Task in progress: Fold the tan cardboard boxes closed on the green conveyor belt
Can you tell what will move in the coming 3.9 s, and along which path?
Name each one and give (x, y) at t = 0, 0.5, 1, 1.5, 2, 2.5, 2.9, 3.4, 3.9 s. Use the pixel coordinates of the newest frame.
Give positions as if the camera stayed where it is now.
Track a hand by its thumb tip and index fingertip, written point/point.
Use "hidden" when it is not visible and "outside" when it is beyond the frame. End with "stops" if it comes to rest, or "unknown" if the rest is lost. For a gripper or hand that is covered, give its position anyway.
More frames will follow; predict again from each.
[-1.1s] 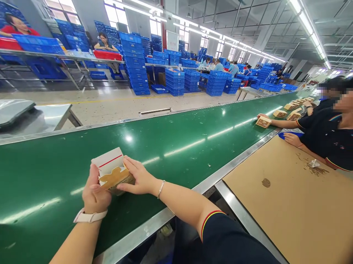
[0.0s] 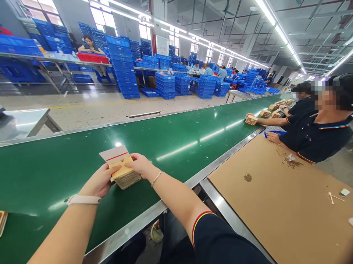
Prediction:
tan cardboard box: (122, 169) (143, 163) stops
left hand: (123, 167)/(121, 162) (120, 163)/(119, 165) (105, 175)/(104, 178) (106, 177)/(104, 180) (106, 177)/(105, 181) (109, 177)/(107, 180) (112, 178)/(110, 181) (116, 183)/(111, 185) (112, 177)/(108, 178)
right hand: (122, 167)/(124, 159) (147, 152)/(150, 151) (170, 177)/(177, 176) (172, 195)/(180, 188) (174, 192)/(181, 186) (174, 190)/(182, 187) (173, 191)/(180, 189) (245, 125)/(243, 129) (231, 117)/(233, 117)

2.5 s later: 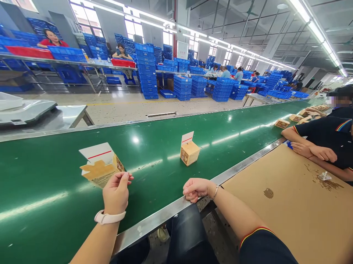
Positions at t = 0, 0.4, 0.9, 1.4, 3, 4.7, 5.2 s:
tan cardboard box: (102, 167) (102, 167) (102, 167) (102, 167) (174, 152) (227, 131) (227, 131)
left hand: (127, 173)/(125, 175) (129, 174)/(127, 176) (132, 179)/(128, 181) (129, 174)/(126, 174) (174, 144)/(172, 144) (139, 176)/(136, 178) (132, 175)/(130, 178)
right hand: (185, 195)/(193, 193) (184, 197)/(190, 195) (267, 133)/(264, 138) (252, 124)/(253, 124) (168, 142)/(169, 144) (152, 253)/(150, 248) unknown

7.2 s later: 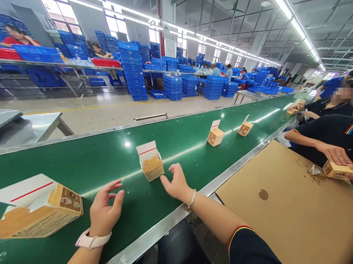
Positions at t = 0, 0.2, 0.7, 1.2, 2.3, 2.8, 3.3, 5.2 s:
tan cardboard box: (151, 164) (151, 164) (168, 157) (177, 156) (199, 144) stops
tan cardboard box: (41, 209) (41, 209) (41, 209) (41, 209) (136, 165) (142, 164) (153, 161) (173, 188)
left hand: (124, 188)/(120, 178) (146, 171)/(145, 157) (167, 156)/(169, 157) (178, 151)/(175, 150) (136, 168)/(141, 158) (144, 160)/(147, 159) (155, 161)/(154, 160) unknown
right hand: (162, 176)/(167, 169) (168, 158)/(169, 147) (168, 154)/(166, 158) (176, 151)/(180, 145) (147, 170)/(147, 154) (146, 158)/(148, 163) (156, 158)/(158, 161) (198, 139)/(199, 137)

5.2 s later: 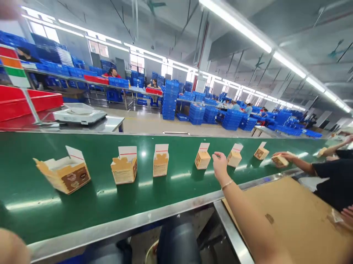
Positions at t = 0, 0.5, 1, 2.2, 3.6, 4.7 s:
tan cardboard box: (161, 163) (161, 163) (161, 163) (193, 158) (228, 149) (228, 149)
tan cardboard box: (124, 169) (124, 169) (124, 169) (124, 169) (190, 155) (215, 150)
tan cardboard box: (63, 174) (63, 174) (63, 174) (63, 174) (63, 174) (176, 155)
right hand: (212, 155)/(213, 155) (208, 158)/(208, 158) (185, 164)/(188, 156) (193, 155)/(197, 154) (188, 159)/(195, 156) unknown

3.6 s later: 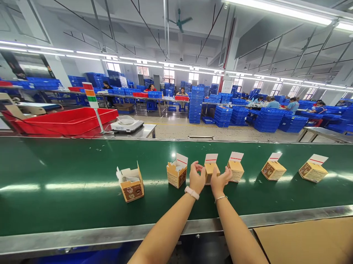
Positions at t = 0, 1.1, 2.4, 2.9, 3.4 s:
tan cardboard box: (211, 171) (243, 168) stops
tan cardboard box: (177, 173) (197, 169) (216, 169) stops
tan cardboard box: (131, 185) (131, 185) (184, 183) (192, 182) hidden
left hand: (202, 169)/(197, 165) (194, 168)/(185, 161) (180, 176)/(175, 169) (190, 165)/(187, 161) (194, 168)/(193, 159)

